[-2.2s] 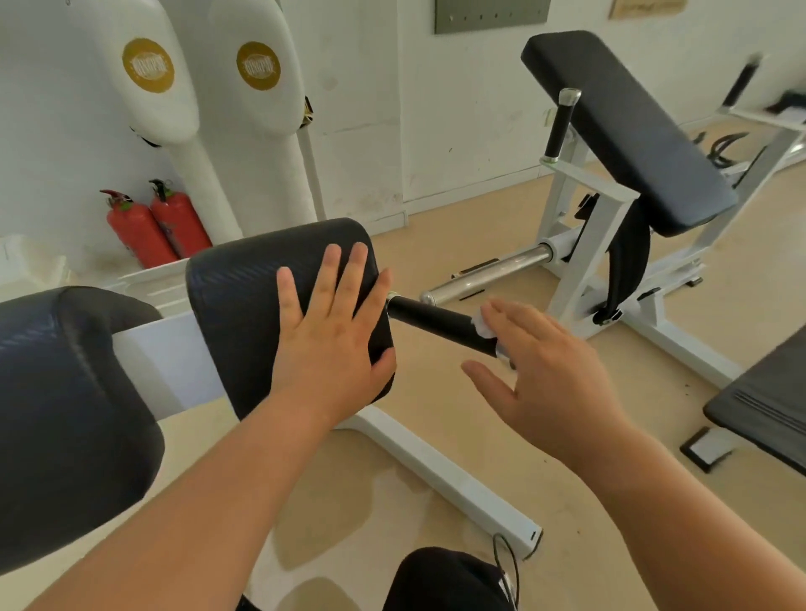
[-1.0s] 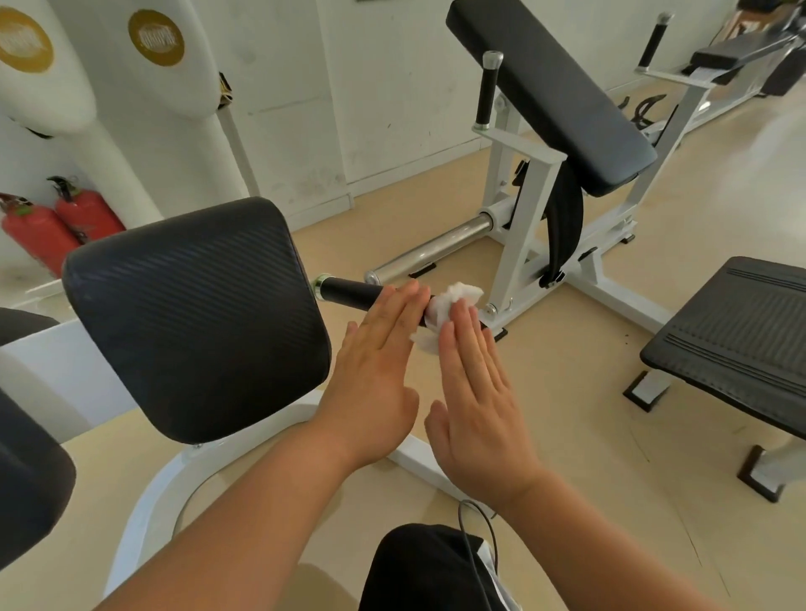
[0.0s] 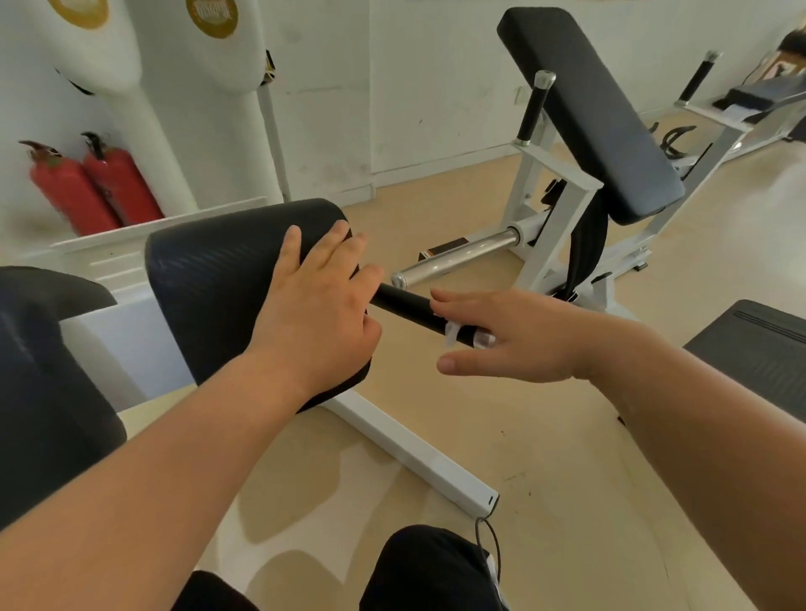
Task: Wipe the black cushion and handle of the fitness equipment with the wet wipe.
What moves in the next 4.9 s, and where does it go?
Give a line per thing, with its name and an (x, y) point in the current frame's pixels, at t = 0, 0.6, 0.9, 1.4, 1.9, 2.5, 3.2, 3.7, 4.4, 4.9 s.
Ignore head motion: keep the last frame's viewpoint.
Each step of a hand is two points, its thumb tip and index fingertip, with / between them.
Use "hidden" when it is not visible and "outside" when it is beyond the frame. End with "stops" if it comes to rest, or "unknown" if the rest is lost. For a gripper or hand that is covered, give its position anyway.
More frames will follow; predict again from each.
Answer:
white wet wipe: (461, 333) (446, 278) (450, 259) (370, 257) (418, 301) (410, 293) (396, 306) (446, 324) (443, 317) (379, 294)
left hand: (367, 307)/(378, 266) (353, 314)/(354, 251) (416, 291)/(396, 269) (398, 333)/(418, 340) (435, 364)/(453, 345) (437, 371)/(450, 351) (425, 356)/(455, 341) (405, 356)/(449, 340) (409, 354)/(452, 343) (408, 340)/(450, 345)
right hand: (435, 355)/(429, 299) (445, 268)/(438, 261) (445, 247)/(437, 252) (382, 253)/(362, 254) (445, 301)/(395, 309) (447, 303)/(397, 304) (405, 291)/(368, 302) (466, 322)/(443, 334) (448, 296)/(424, 307) (377, 276)/(363, 288)

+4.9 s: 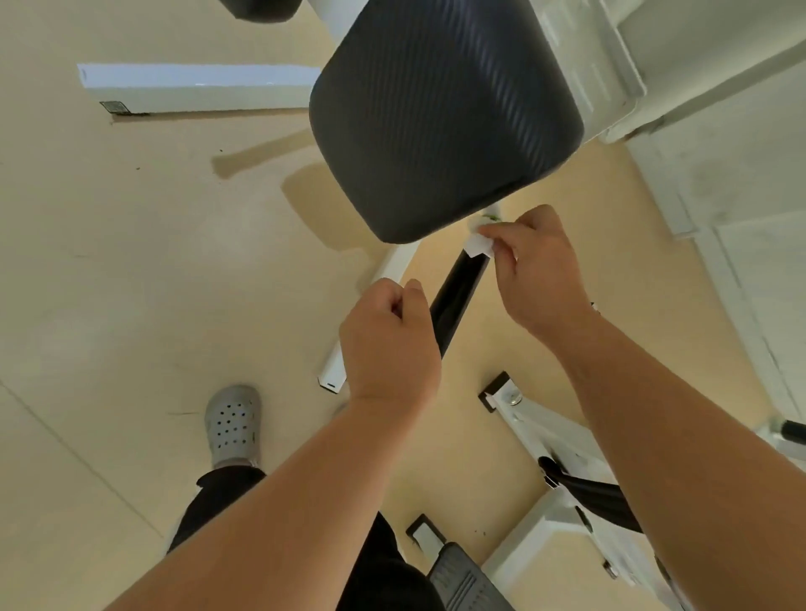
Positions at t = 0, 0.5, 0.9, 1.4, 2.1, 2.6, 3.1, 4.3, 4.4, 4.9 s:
white wet wipe: (479, 244) (447, 265) (441, 264) (439, 308) (457, 244) (464, 243) (454, 307) (493, 248) (490, 250) (453, 308)
left hand: (403, 279)/(399, 324) (380, 303)/(389, 328) (381, 305)/(395, 325) (383, 306)/(397, 324) (382, 311)/(398, 326) (380, 311)/(380, 289) (400, 292)/(411, 298) (419, 291)/(420, 309) (418, 291)/(422, 310) (487, 262)/(454, 300)
right hand: (499, 238)/(486, 225) (464, 258)/(444, 258) (452, 267)/(444, 269) (450, 309)/(421, 308) (459, 236)/(461, 258) (465, 229)/(462, 245) (460, 322)/(455, 332) (493, 253)/(491, 254) (491, 255)/(487, 257) (458, 313)/(456, 318)

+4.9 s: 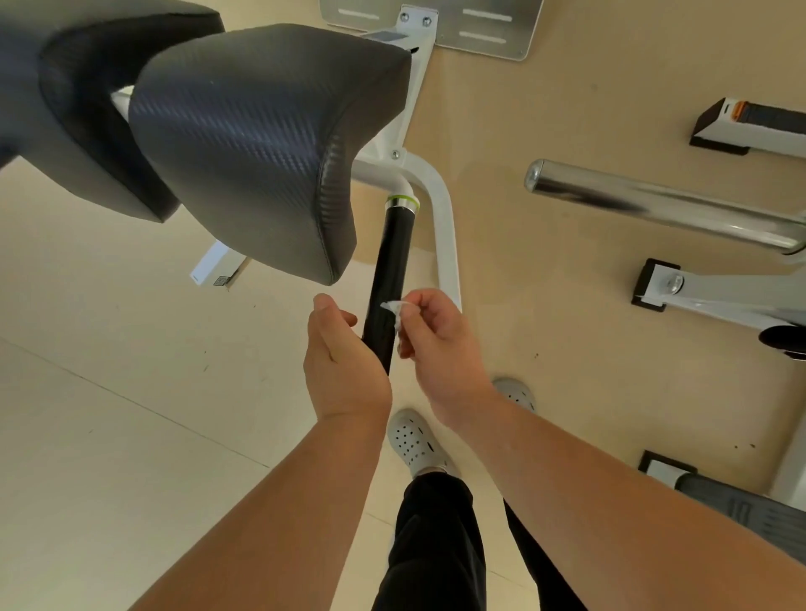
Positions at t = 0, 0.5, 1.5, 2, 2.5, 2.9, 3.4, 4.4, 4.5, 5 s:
white wet wipe: (395, 311) (389, 291) (435, 342) (346, 416) (328, 367) (327, 350) (381, 322) (397, 312) (405, 320) (453, 352)
left hand: (324, 294)/(366, 317) (319, 293)/(364, 315) (293, 329)/(326, 336) (341, 407)/(354, 403) (322, 339)/(322, 344) (336, 319)/(334, 323) (390, 306)/(389, 306) (414, 299)/(408, 295) (416, 303)/(416, 299) (418, 345)/(446, 328)
right hand: (407, 310)/(400, 319) (396, 296)/(397, 303) (444, 339)/(439, 347) (355, 405)/(351, 412) (329, 377)/(334, 356) (313, 350)/(325, 349) (379, 320)/(387, 327) (407, 305)/(416, 295) (415, 316)/(421, 310) (467, 361)/(468, 354)

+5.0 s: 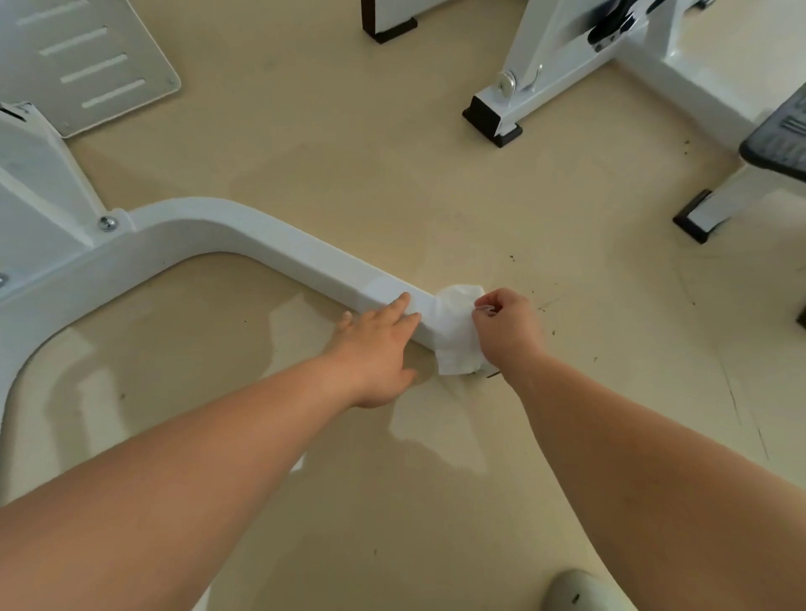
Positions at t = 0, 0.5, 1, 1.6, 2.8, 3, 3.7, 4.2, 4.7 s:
white wet wipe: (458, 329) (451, 326) (494, 347) (485, 340) (456, 327) (449, 322) (356, 272) (340, 271) (324, 252)
left hand: (416, 365)/(416, 304) (411, 372)/(419, 305) (387, 358)/(394, 296) (353, 346)/(356, 279) (351, 336)/(363, 281) (336, 333)/(342, 274) (182, 301)/(141, 236) (207, 295)/(180, 234) (331, 324)/(336, 262)
right hand: (485, 311)/(473, 306) (424, 356)/(453, 300) (454, 379)/(503, 325) (455, 395)/(485, 324) (421, 380)/(457, 309) (402, 361)/(450, 298) (310, 324)/(344, 253) (314, 321)/(327, 248) (364, 323)/(380, 262)

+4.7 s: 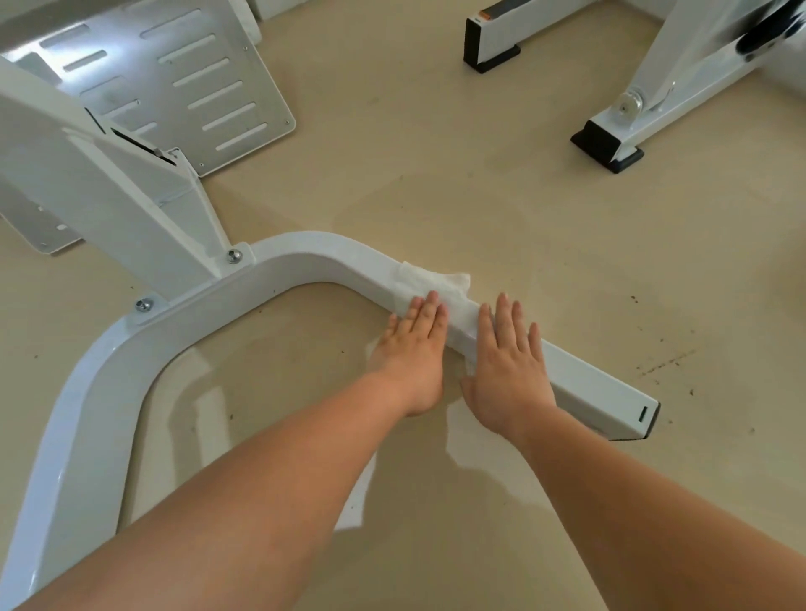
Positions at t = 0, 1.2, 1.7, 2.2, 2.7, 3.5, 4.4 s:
white wet wipe: (429, 289) (353, 251) (331, 247) (315, 242) (446, 299) (530, 347) (591, 377)
left hand: (433, 364)/(441, 299) (345, 309)/(361, 247) (338, 300)/(338, 241) (315, 309)/(325, 242) (433, 358)/(462, 295) (511, 417)/(554, 351) (574, 448)/(621, 382)
right hand: (470, 367)/(490, 302) (393, 376)/(411, 277) (389, 382)/(408, 279) (387, 386)/(408, 280) (479, 381)/(525, 306) (553, 436)/(624, 367) (595, 452)/(648, 378)

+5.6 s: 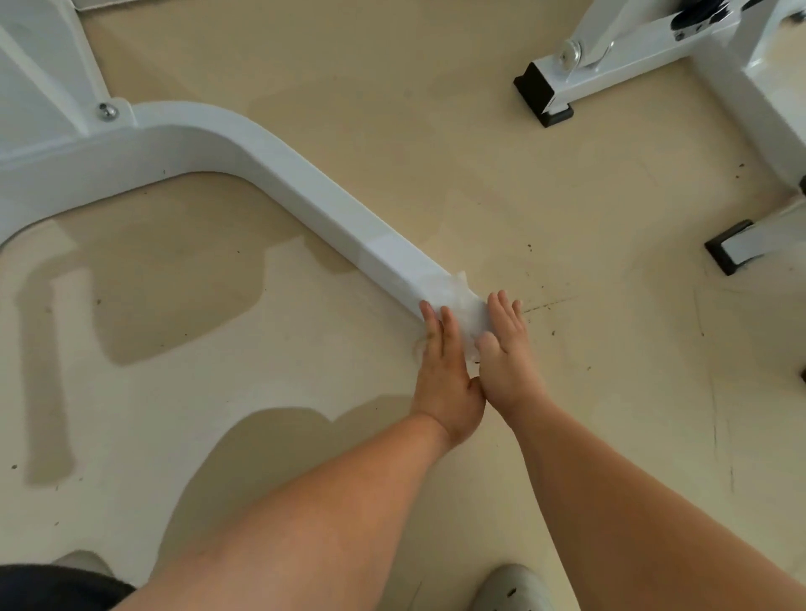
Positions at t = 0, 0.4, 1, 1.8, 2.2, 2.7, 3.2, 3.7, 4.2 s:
white wet wipe: (456, 306) (404, 287) (367, 250) (281, 174) (307, 185) (182, 111) (173, 120) (177, 112) (337, 193)
left hand: (479, 365)/(440, 306) (482, 303)/(443, 280) (432, 271)/(403, 254) (340, 188)/(321, 174) (356, 209)/(338, 190) (256, 127)/(222, 113) (240, 138)/(209, 117) (248, 130)/(229, 103) (394, 245)/(401, 207)
right hand: (480, 333)/(491, 295) (497, 293)/(500, 292) (443, 287)/(447, 268) (368, 258)/(394, 238) (348, 262)/(381, 229) (346, 279)/(378, 227) (341, 293)/(375, 228) (352, 294)/(379, 228) (370, 301)/(395, 231)

